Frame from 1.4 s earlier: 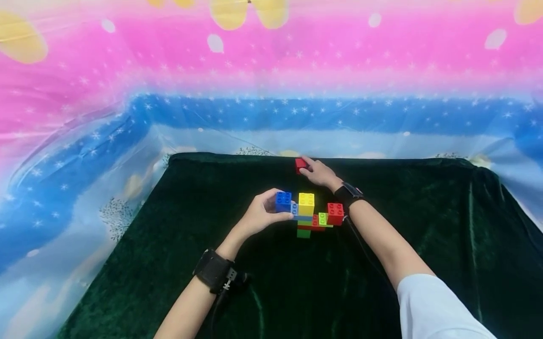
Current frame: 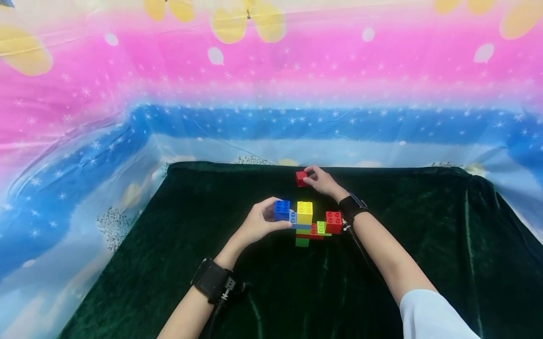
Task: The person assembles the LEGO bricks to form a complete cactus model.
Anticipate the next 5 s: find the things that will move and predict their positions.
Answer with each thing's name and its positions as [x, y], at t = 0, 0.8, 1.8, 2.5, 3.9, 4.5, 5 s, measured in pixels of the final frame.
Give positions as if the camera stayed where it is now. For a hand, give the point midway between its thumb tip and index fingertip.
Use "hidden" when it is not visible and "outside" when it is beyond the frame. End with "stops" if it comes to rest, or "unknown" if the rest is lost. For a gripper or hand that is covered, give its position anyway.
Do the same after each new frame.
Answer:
red LEGO brick: [301, 179] [306, 181] [315, 181] [311, 195] [307, 200] [306, 199] [304, 192]
right hand: [298, 174] [301, 181] [310, 180] [303, 193] [300, 198] [299, 197] [299, 189]

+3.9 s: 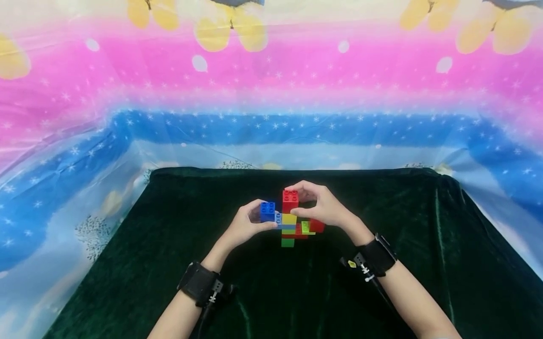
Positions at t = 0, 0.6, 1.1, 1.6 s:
red LEGO brick: [290, 201] [289, 200] [287, 193] [285, 190]
right hand: [284, 199] [283, 198] [282, 191] [299, 202]

